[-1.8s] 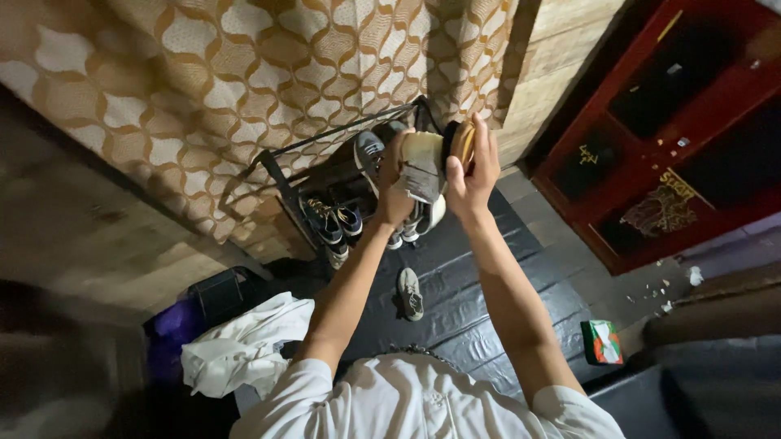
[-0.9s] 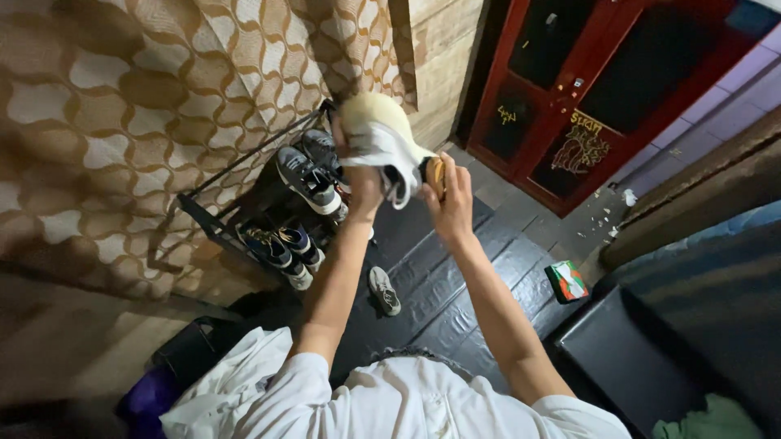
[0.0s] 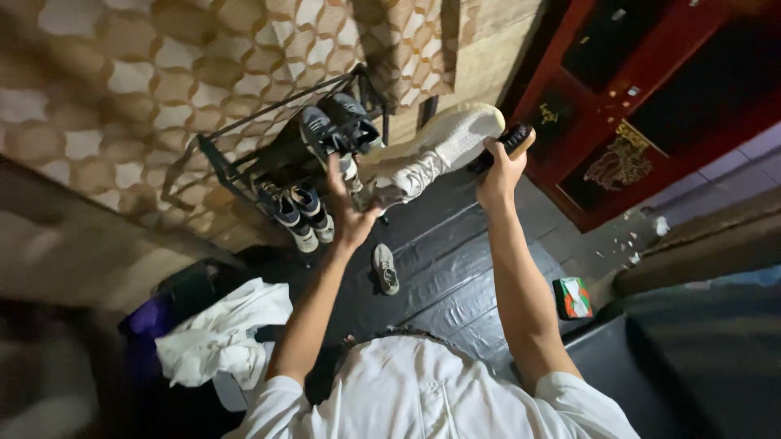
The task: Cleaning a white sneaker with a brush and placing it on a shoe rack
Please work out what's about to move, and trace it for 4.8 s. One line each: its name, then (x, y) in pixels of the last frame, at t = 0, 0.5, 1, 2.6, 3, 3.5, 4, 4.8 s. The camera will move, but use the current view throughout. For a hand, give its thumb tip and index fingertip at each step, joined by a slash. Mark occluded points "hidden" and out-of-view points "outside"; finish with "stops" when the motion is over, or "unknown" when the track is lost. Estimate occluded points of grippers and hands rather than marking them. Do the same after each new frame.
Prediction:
white knit sneaker: (430, 155) (403, 179) (365, 162) (382, 167) (395, 181) (366, 173) (376, 199) (329, 182)
wooden shoe brush: (515, 141) (457, 140) (395, 180) (410, 193) (418, 120) (403, 206) (407, 189) (409, 233)
left hand: (377, 191)/(338, 158) (389, 221)/(374, 165) (353, 188)/(344, 162) (361, 195)/(373, 192) (392, 219)/(381, 192) (365, 195)/(372, 185) (360, 207)/(366, 202) (323, 185)/(315, 180)
right hand: (491, 139)/(499, 137) (444, 141)/(451, 141) (388, 185)/(398, 171) (407, 196)/(417, 177) (407, 125)/(417, 103) (400, 207)/(408, 193) (402, 186)/(411, 178) (401, 221)/(402, 216)

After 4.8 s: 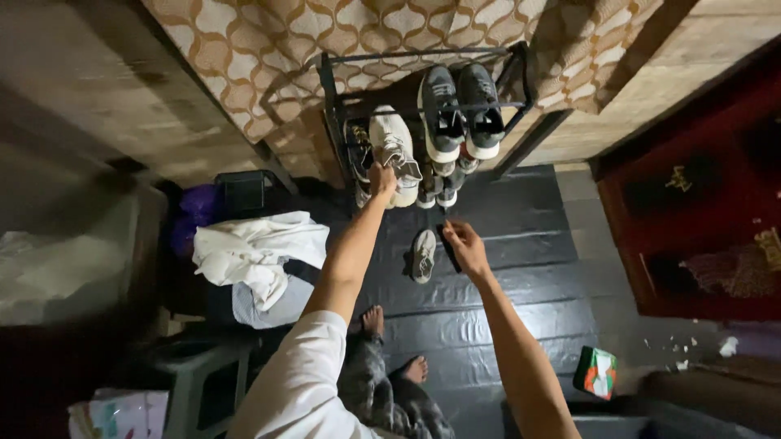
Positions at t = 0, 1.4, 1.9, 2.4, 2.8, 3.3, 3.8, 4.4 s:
white knit sneaker: (393, 152) (403, 126) (393, 122) stops
white knit sneaker: (422, 255) (422, 255) (422, 255) (422, 255) (422, 255) (422, 255) (434, 266) (425, 284)
wooden shoe brush: (449, 244) (425, 165) (453, 182) (518, 251) (511, 244) (461, 266) (443, 278) (439, 298)
left hand: (387, 153)/(380, 145) (396, 130)/(395, 138) (394, 171)/(392, 173) (436, 239)/(431, 239) (433, 237)/(431, 237) (420, 262)/(420, 258) (405, 269)/(405, 267) (398, 274)/(398, 272)
right hand: (447, 228)/(450, 223) (419, 166)/(425, 150) (448, 187)/(459, 172) (506, 256)/(525, 243) (500, 246)/(518, 240) (453, 269)/(463, 266) (431, 277)/(442, 274) (430, 288)/(445, 287)

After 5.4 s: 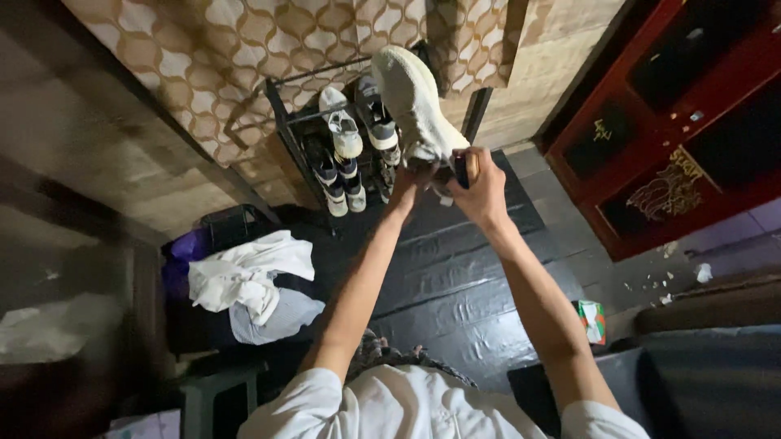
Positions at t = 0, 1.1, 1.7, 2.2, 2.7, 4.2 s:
white knit sneaker: (417, 116) (425, 118) (396, 83) (434, 117) (426, 86) (450, 91)
wooden shoe brush: (464, 168) (448, 103) (405, 120) (475, 46) (425, 121) (506, 80)
left hand: (434, 167)/(419, 150) (419, 150)/(421, 129) (393, 117)/(390, 94) (412, 126)/(419, 110) (404, 99)/(408, 71) (434, 67)/(441, 58)
right hand: (452, 179)/(465, 151) (445, 112)/(462, 77) (406, 130)/(417, 98) (466, 58)/(481, 26) (428, 132)/(437, 97) (507, 94)/(520, 65)

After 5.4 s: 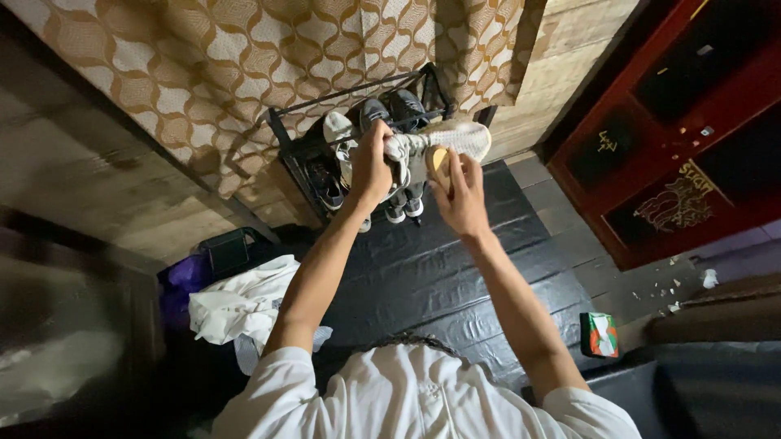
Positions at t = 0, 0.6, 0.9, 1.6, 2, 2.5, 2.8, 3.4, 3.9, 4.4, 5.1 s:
white knit sneaker: (427, 149) (430, 143) (425, 145) (432, 145) (418, 151) (414, 158) (433, 151) (447, 154) (443, 147) (455, 157) (414, 158)
wooden shoe brush: (439, 167) (426, 171) (490, 138) (427, 150) (453, 139) (480, 134) (447, 147) (442, 192) (465, 148) (482, 174) (433, 206)
left hand: (390, 147)/(388, 137) (391, 152)/(387, 140) (393, 171)/(391, 154) (393, 173)/(395, 158) (392, 170)/(395, 159) (395, 168)/(397, 158) (401, 158)/(398, 148) (405, 175)/(402, 163) (411, 181)/(407, 167) (433, 191)/(426, 178) (400, 178)/(393, 151)
right hand: (442, 176)/(459, 144) (430, 191)/(440, 157) (476, 156)/(499, 128) (435, 167)/(446, 129) (448, 152)/(461, 123) (473, 150)/(490, 119) (444, 165)/(460, 131) (441, 203)/(457, 173) (460, 164)/(480, 134) (465, 186)/(478, 165) (435, 213)/(443, 185)

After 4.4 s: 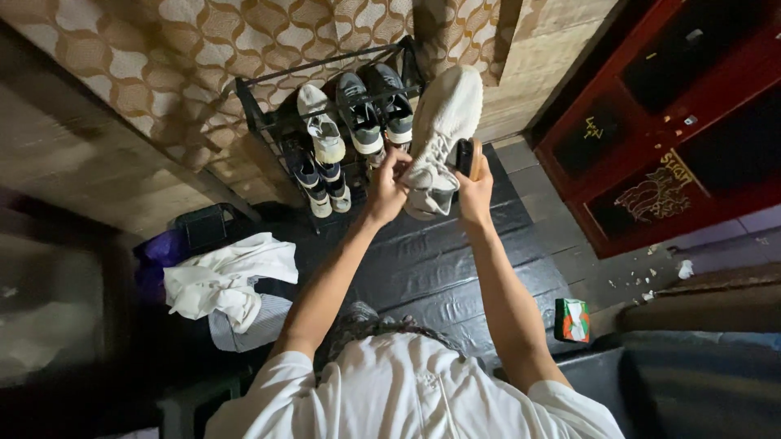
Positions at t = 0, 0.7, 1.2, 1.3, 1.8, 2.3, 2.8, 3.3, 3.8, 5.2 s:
white knit sneaker: (441, 140) (399, 140) (395, 137) (381, 124) (356, 105) (383, 132) (355, 103) (360, 99) (391, 140) (368, 127)
wooden shoe brush: (469, 159) (417, 190) (429, 104) (401, 133) (394, 162) (413, 70) (388, 162) (409, 151) (433, 80) (426, 174)
left hand: (417, 174)/(410, 162) (383, 161)/(378, 132) (385, 154)/(388, 138) (370, 143)/(370, 127) (353, 133)/(337, 111) (371, 156)/(369, 135) (344, 124)/(341, 105) (340, 125)/(335, 105) (380, 156)/(372, 130) (321, 116)/(311, 115)
right hand: (451, 170)/(464, 149) (419, 197)/(428, 169) (430, 121)/(448, 89) (409, 145)/(421, 109) (390, 174)/(401, 143) (406, 87)/(424, 50) (394, 164)/(392, 143) (410, 163)/(420, 135) (425, 96)/(447, 61) (399, 181)/(413, 167)

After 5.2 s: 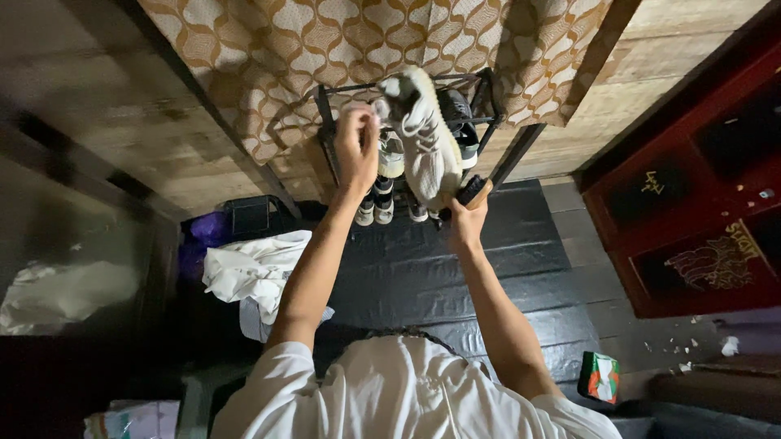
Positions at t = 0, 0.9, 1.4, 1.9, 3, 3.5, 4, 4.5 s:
white knit sneaker: (426, 138) (414, 134) (407, 142) (426, 158) (426, 158) (400, 145) (400, 134) (412, 151)
wooden shoe brush: (473, 191) (463, 198) (440, 192) (458, 118) (453, 112) (422, 162) (420, 198) (438, 139)
left hand: (385, 121)/(375, 119) (388, 120)/(393, 115) (381, 110)/(384, 105) (426, 141)/(426, 134) (420, 137)/(423, 134) (385, 121)/(390, 127) (374, 102)/(378, 109) (403, 130)/(405, 121)
right hand: (446, 195)/(462, 183) (446, 202)/(468, 187) (432, 209)/(457, 176) (449, 142)/(478, 104) (445, 130)/(473, 99) (420, 181)/(437, 146) (417, 218)/(437, 185) (432, 159)/(459, 124)

